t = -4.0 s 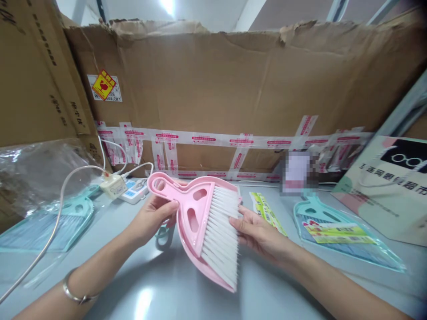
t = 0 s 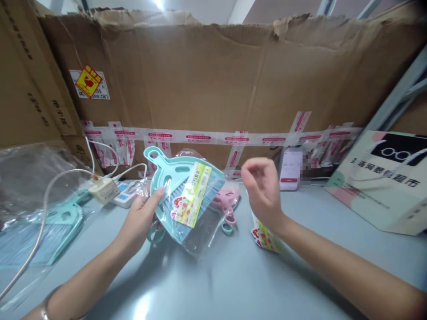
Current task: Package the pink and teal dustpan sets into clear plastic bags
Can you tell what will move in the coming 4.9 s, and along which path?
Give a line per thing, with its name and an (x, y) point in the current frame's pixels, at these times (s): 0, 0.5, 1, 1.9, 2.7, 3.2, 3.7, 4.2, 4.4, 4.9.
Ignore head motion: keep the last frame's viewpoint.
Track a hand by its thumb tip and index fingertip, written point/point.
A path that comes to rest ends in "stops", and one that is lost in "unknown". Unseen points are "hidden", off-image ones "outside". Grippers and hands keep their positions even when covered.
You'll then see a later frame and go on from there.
teal dustpan: (185, 194) (188, 187) (193, 201) (207, 208) (233, 189) (221, 199) (203, 207) (199, 206) (214, 225) (202, 252)
teal brush with blue bristles: (183, 188) (188, 181) (191, 196) (205, 204) (230, 185) (218, 194) (203, 203) (200, 203) (213, 220) (198, 230)
yellow-green label card: (191, 195) (204, 196) (209, 208) (229, 210) (255, 192) (244, 202) (247, 208) (279, 219) stops
clear plastic bag: (192, 203) (191, 191) (184, 203) (182, 210) outside outside (9, 178) stops
left hand: (168, 188)/(166, 193) (174, 191)/(170, 185) (156, 178)/(160, 178) (159, 187)/(164, 192) outside unknown
right hand: (241, 171)/(241, 171) (207, 194)/(204, 186) (209, 205)/(210, 199) (230, 203)/(222, 188) (251, 191)/(248, 184) (240, 201)/(236, 191) (240, 200)/(237, 194) (257, 188)/(257, 185) (214, 221)/(208, 207) (207, 226)/(209, 224)

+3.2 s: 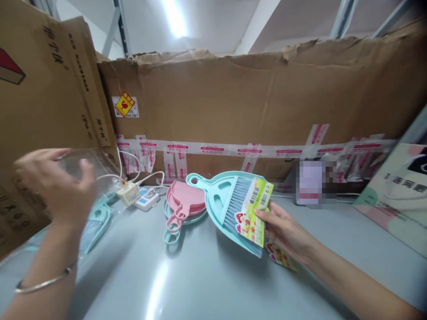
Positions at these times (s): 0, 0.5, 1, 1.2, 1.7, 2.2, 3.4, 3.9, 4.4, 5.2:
teal dustpan: (234, 208) (215, 213) (212, 212) (226, 231) (216, 249) (185, 188) (194, 191) (189, 176) (234, 264) (229, 241)
teal brush with blue bristles: (231, 203) (216, 210) (213, 209) (226, 226) (213, 231) (235, 187) (231, 197) (232, 196) (249, 175) (286, 202)
yellow-green label card: (255, 211) (258, 216) (288, 228) stops
clear plastic bag: (62, 167) (84, 178) stops
right hand: (252, 210)/(249, 200) (252, 210)/(249, 204) (270, 199)/(270, 196) (226, 227)/(221, 213) (220, 228)/(222, 227) (246, 191)/(238, 194) (247, 210)/(232, 206) (251, 203)/(234, 206) (256, 182)/(248, 176) (258, 162)/(254, 169)

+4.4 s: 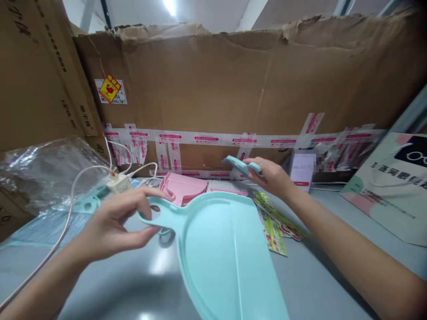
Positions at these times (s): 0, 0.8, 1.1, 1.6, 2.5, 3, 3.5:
teal dustpan: (223, 253) (221, 231) (214, 225) (194, 217) (210, 202) (205, 196) (204, 203)
teal brush with blue bristles: (242, 165) (278, 190) (222, 204) (195, 208) (210, 196) (203, 188) (203, 196)
left hand: (157, 223)/(148, 228) (189, 194)/(191, 182) (189, 180)/(192, 168) (192, 170)/(195, 163) (209, 184)/(210, 185) (202, 184)/(204, 176) (203, 191)/(205, 183)
right hand: (249, 172)/(241, 167) (251, 151)/(246, 158) (200, 167)/(205, 170) (190, 172)/(195, 169) (206, 158)/(211, 154) (200, 175)/(203, 180) (196, 173)/(203, 181)

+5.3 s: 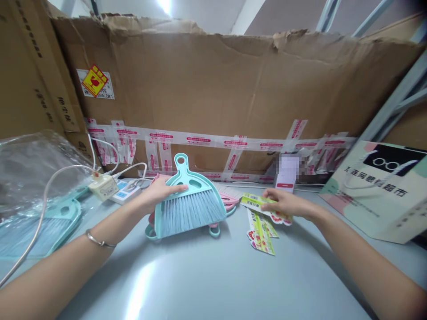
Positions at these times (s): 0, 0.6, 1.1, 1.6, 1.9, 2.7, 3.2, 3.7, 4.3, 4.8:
teal dustpan: (189, 204) (185, 189) (184, 185) (192, 184) (220, 199) (225, 201) (246, 190) (231, 206) (235, 206) (234, 203)
teal brush with blue bristles: (188, 196) (182, 185) (181, 182) (189, 179) (217, 193) (223, 196) (243, 185) (228, 202) (232, 197) (231, 196)
yellow-green label card: (266, 208) (197, 178) (193, 182) (196, 183) (226, 195) (236, 201) (265, 191) (241, 208) (246, 206) (244, 206)
clear plastic bag: (39, 167) (39, 167) (39, 167) (39, 167) (21, 180) (25, 169) (160, 163) (218, 166) (217, 178) (215, 185)
left hand: (190, 187)/(187, 186) (181, 182)/(180, 177) (176, 181)/(171, 175) (184, 179)/(183, 176) (54, 139)/(41, 142) (44, 125)/(44, 140) (184, 166)/(179, 172) (212, 176)/(216, 186) (226, 205)/(231, 195) (191, 189)/(187, 188)
right hand: (260, 208)/(266, 201) (199, 180)/(204, 184) (194, 182)/(203, 177) (197, 186)/(196, 180) (225, 199)/(223, 194) (232, 202)/(232, 194) (255, 191)/(255, 180) (239, 203)/(239, 194) stops

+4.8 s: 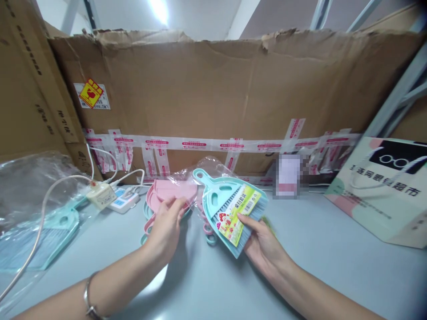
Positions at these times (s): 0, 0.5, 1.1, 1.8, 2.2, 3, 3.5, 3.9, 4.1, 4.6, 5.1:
teal dustpan: (230, 209) (228, 214) (217, 211) (215, 204) (215, 204) (210, 200) (214, 205) (214, 199) (211, 184) (205, 200) (207, 201)
teal brush with blue bristles: (227, 202) (224, 207) (215, 204) (213, 199) (215, 198) (210, 198) (213, 201) (213, 196) (211, 181) (205, 197) (206, 198)
yellow-green label card: (237, 213) (233, 219) (218, 217) (215, 205) (215, 203) (208, 196) (207, 198) (211, 192) (208, 192) (202, 194) (205, 194)
clear plastic bag: (208, 191) (211, 199) (205, 195) (213, 195) (214, 196) (209, 199) (213, 204) (213, 199) (209, 183) (201, 199) (206, 203)
left hand: (184, 196)/(182, 195) (209, 219)/(205, 210) (206, 221)/(192, 200) (197, 206)/(204, 204) (194, 209)/(197, 207) (193, 211)/(192, 218) (195, 224)/(181, 227) (192, 214)/(198, 212) (188, 182)/(191, 182) (185, 166)/(185, 174) (182, 220)/(187, 218)
right hand: (235, 211)/(235, 200) (231, 216)/(235, 205) (242, 198)/(240, 197) (234, 206)/(235, 207) (233, 209)/(232, 204) (230, 215)/(228, 212) (249, 202)/(242, 202) (248, 190)/(237, 185) (246, 166)/(239, 170) (220, 236)/(220, 194) (235, 221)/(232, 223)

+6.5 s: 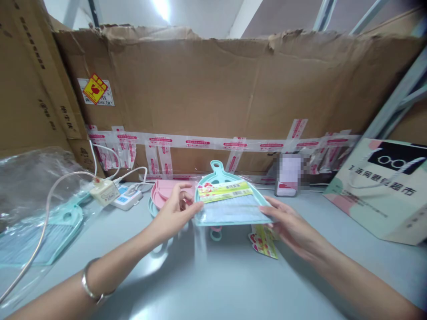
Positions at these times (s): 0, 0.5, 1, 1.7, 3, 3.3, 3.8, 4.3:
pink dustpan: (170, 190) (170, 190) (170, 190) (176, 192) (204, 208) (206, 218) (210, 230) (205, 222)
pink brush with white bristles: (220, 201) (220, 201) (220, 201) (220, 201) (206, 200) (207, 203) (212, 209) (206, 209)
teal dustpan: (227, 199) (291, 224) (335, 242) (322, 232) stops
teal brush with blue bristles: (225, 192) (287, 217) (329, 234) (319, 228) stops
yellow-green label card: (224, 190) (286, 216) (329, 234) (324, 232) stops
clear plastic bag: (227, 204) (313, 238) (339, 248) (325, 238) stops
left hand: (198, 202)/(192, 187) (186, 204)/(188, 203) (168, 202)/(175, 198) (170, 205)/(163, 206) (178, 211)/(175, 193) (178, 211)/(172, 208) (173, 209)/(165, 207) (168, 194)/(160, 175)

